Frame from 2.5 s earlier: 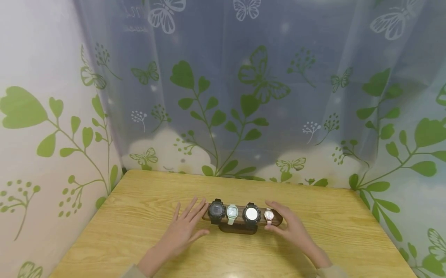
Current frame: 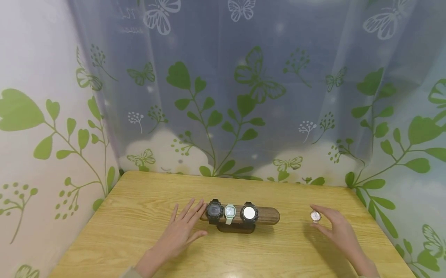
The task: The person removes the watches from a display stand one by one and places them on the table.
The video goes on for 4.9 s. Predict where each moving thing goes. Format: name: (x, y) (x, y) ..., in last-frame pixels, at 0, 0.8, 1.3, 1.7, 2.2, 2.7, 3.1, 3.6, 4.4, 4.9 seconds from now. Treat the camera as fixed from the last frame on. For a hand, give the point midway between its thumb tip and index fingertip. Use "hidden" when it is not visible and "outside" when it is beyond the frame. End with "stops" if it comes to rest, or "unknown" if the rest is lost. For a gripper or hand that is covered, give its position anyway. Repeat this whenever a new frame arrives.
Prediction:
small rose-gold watch with pale strap: (316, 217) (306, 226) (302, 229) (302, 229) (307, 230) stops
black round sports watch with shiny face: (249, 213) (249, 213) (249, 213) (249, 213) (249, 213) (249, 213) (249, 213) (249, 213) (251, 214) (258, 214)
right hand: (307, 212) (299, 223) (296, 226) (297, 226) (297, 214) (284, 205) (263, 202) (245, 209) (246, 210) (252, 210)

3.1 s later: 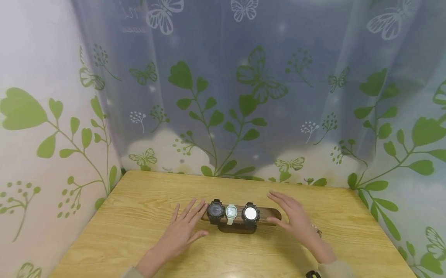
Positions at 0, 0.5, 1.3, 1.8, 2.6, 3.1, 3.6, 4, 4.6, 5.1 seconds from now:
black round sports watch with shiny face: (250, 214) (250, 214) (252, 215) (259, 215) (273, 216) (289, 217) (310, 217) (324, 219) (340, 227) (343, 230)
right hand: (265, 203) (246, 209) (247, 211) (254, 211) (267, 212) (282, 212) (301, 212) (315, 214) (329, 224) (332, 224)

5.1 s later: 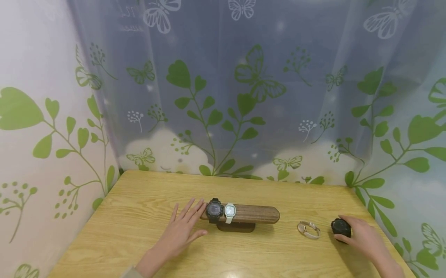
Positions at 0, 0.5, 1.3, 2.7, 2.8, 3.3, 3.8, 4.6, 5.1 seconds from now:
right hand: (330, 221) (321, 221) (324, 221) (294, 203) (290, 202) (266, 206) (249, 215) (247, 219) (247, 219)

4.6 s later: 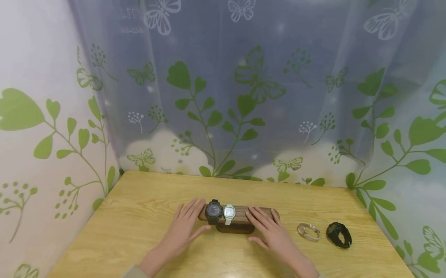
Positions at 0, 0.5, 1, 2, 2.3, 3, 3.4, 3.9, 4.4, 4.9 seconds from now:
chunky black watch with dark face: (214, 211) (214, 211) (211, 211) (179, 207) (173, 209) (167, 219) stops
left hand: (209, 209) (218, 206) (215, 208) (184, 203) (179, 206) (176, 214) (179, 215) (178, 216) (183, 208) (201, 200)

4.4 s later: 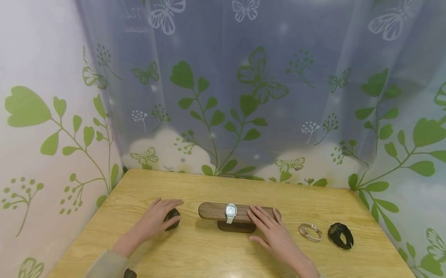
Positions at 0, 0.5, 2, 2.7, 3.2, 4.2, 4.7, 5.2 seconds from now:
pale mint square watch: (231, 211) (231, 211) (231, 212) (231, 211) (223, 212) (199, 209) (181, 203) (163, 201)
left hand: (185, 206) (203, 198) (235, 209) (234, 209) (227, 209) (205, 206) (187, 200) (170, 198)

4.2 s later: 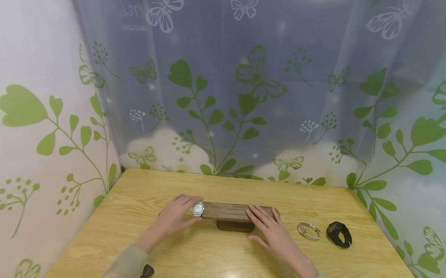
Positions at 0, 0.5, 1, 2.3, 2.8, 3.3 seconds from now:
pale mint square watch: (198, 208) (179, 203) (161, 201) (144, 216) stops
left hand: (203, 206) (186, 200) (168, 197) (151, 213) (153, 212) (153, 209)

